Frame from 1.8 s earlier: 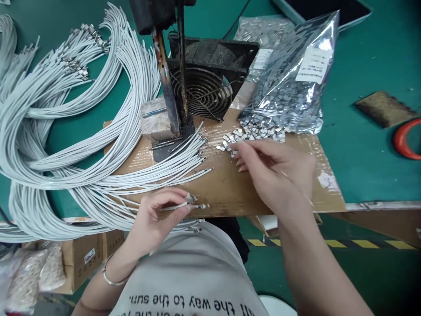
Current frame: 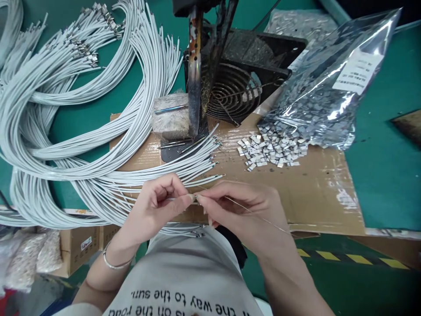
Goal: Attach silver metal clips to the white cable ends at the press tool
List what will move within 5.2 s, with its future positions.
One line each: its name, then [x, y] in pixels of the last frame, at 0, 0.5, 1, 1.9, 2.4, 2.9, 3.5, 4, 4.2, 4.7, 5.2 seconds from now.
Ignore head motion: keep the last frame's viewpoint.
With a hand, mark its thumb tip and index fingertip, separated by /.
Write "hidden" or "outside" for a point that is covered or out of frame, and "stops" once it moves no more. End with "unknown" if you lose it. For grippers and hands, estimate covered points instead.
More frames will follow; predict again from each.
thin solder wire: [253, 212] [231, 201] [251, 212] [261, 198] [256, 198] [256, 197] [256, 198] [252, 194] [246, 194] [252, 196] [247, 194]
white cable: [176, 198] [177, 194] [175, 188] [175, 184] stops
small silver metal clip: [195, 198] [197, 189] [198, 186] [204, 180] [200, 181] [201, 182] [201, 182] [202, 183] [202, 182] [205, 179] [203, 182]
left hand: [200, 195]/[185, 206] [192, 184]/[187, 198] [196, 185]/[192, 190] [195, 178]/[192, 183] [194, 176]/[190, 185] [196, 176]/[191, 185] [196, 175]/[191, 186] [196, 176]/[192, 183] [200, 180]/[192, 186] [197, 176]/[192, 183] [195, 176]/[191, 184]
right hand: [197, 197]/[196, 205] [196, 186]/[196, 195] [208, 192]/[193, 190] [212, 177]/[210, 179] [204, 183]/[201, 180] [205, 182]/[204, 182] [205, 182]/[202, 181] [205, 181]/[203, 179] [206, 183]/[200, 180] [212, 180]/[207, 179] [208, 183]/[204, 180]

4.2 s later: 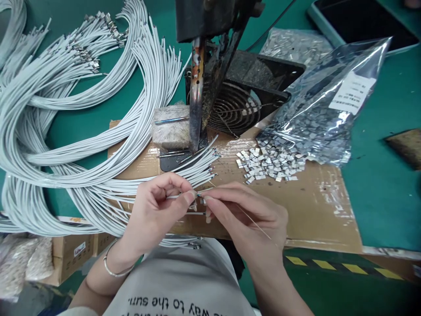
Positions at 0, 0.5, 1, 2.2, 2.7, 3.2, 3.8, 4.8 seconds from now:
thin solder wire: [245, 213] [251, 215] [246, 213] [253, 214] [251, 214] [249, 216] [247, 207] [253, 196]
white cable: [174, 197] [174, 196] [174, 196] [177, 195] [176, 193] [170, 179] [170, 172] [168, 164]
small silver metal clip: [201, 197] [204, 193] [202, 197] [203, 195] [206, 192] [195, 173] [196, 164] [196, 156]
left hand: [199, 194]/[191, 200] [196, 190]/[191, 197] [193, 189]/[190, 198] [195, 190]/[193, 202] [194, 188]/[193, 198] [190, 174]/[187, 181] [188, 164]/[187, 172] [188, 155]/[185, 162]
right hand: [205, 198]/[199, 197] [210, 194]/[206, 195] [207, 197]/[203, 196] [206, 192]/[204, 194] [217, 188]/[205, 186] [218, 185]/[225, 196] [213, 175]/[219, 185] [211, 166]/[218, 174]

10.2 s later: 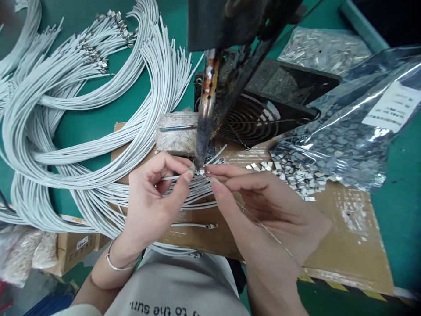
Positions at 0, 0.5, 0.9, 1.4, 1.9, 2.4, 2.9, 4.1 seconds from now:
thin solder wire: [263, 226] [263, 226] [261, 225] [261, 226] [259, 227] [257, 240] [255, 251] [278, 263]
white cable: [170, 178] [170, 178] [169, 179] [169, 178] [168, 179] [172, 198] [172, 220] [169, 200]
small silver metal clip: [201, 172] [202, 173] [201, 173] [201, 173] [199, 174] [202, 189] [202, 204] [201, 191]
left hand: [192, 171]/[192, 178] [193, 174]/[192, 179] [189, 170]/[190, 178] [192, 171]/[190, 178] [191, 171]/[190, 179] [195, 192]/[192, 199] [192, 216]/[190, 224] [189, 193]/[186, 203]
right hand: [212, 184]/[218, 189] [214, 183]/[218, 189] [211, 183]/[213, 189] [215, 182]/[215, 189] [212, 185]/[214, 189] [217, 188]/[210, 200] [213, 202]/[212, 218] [240, 206]/[235, 226]

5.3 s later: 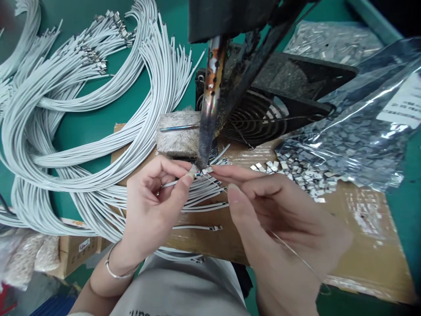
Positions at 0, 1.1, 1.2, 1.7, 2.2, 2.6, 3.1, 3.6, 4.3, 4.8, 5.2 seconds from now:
thin solder wire: [276, 236] [277, 237] [285, 240] [351, 242] [344, 244] [388, 277] [327, 265] [286, 280] [263, 283] [284, 261] [289, 262]
white cable: [170, 183] [170, 184] [171, 188] [195, 235] [198, 232] stops
white cable: hidden hidden hidden hidden [174, 208] [194, 232] [200, 233] [198, 231] [190, 239] [184, 222] [186, 223]
white cable: hidden hidden hidden hidden [175, 205] [194, 230] [202, 226] [198, 225] [192, 228] [178, 208] [180, 212]
small silver metal clip: [207, 170] [206, 171] [207, 176] [217, 240] [216, 234] stops
small silver metal clip: hidden hidden hidden hidden hidden hidden [263, 194] [219, 230] [215, 229] [230, 227] [229, 226]
left hand: [192, 172]/[191, 180] [193, 172]/[191, 180] [193, 177]/[191, 185] [191, 233]/[197, 238] [159, 210]/[163, 207] [164, 237]/[172, 235] [218, 233]/[210, 236] [218, 228]/[202, 236] [212, 222]/[202, 232] [206, 213]/[195, 226] [209, 215]/[200, 227]
right hand: [225, 188]/[231, 205] [227, 186]/[234, 210] [235, 184]/[238, 208] outside/[296, 209] [402, 225]/[289, 211] [337, 206]/[290, 206] [261, 200]/[269, 205] [224, 234]/[218, 230] [216, 227]/[211, 231] [233, 221]/[234, 227] [230, 218]/[233, 222]

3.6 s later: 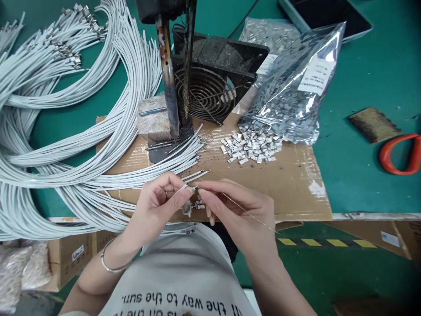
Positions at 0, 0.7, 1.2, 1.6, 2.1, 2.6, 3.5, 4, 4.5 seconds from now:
thin solder wire: [243, 209] [229, 217] [241, 197] [243, 194] [242, 199] [244, 196] [239, 195] [238, 193] [235, 191]
white cable: [180, 194] [174, 200] [168, 188] [170, 188] [168, 187] [167, 186] [168, 184] [169, 184] [162, 169]
white cable: [180, 190] [175, 192] [162, 178] [164, 181] [161, 178] [161, 178] [160, 177] [160, 175] [154, 161]
small silver metal clip: [196, 189] [194, 189] [204, 184] [203, 183] [194, 182] [198, 182] [195, 177] [195, 177] [189, 160]
left hand: [195, 186]/[185, 199] [190, 184]/[184, 195] [185, 178]/[177, 191] [188, 179]/[181, 189] [187, 177]/[183, 186] [186, 176]/[183, 185] [188, 178]/[189, 186] [188, 177]/[187, 185] [182, 161]/[179, 168]
right hand: [201, 192]/[195, 187] [194, 189]/[190, 190] [206, 181]/[206, 182] [204, 178]/[204, 177] [200, 182]/[196, 181] [203, 180]/[201, 179] [202, 178]/[198, 174] [201, 176]/[197, 173] [224, 163]/[217, 177]

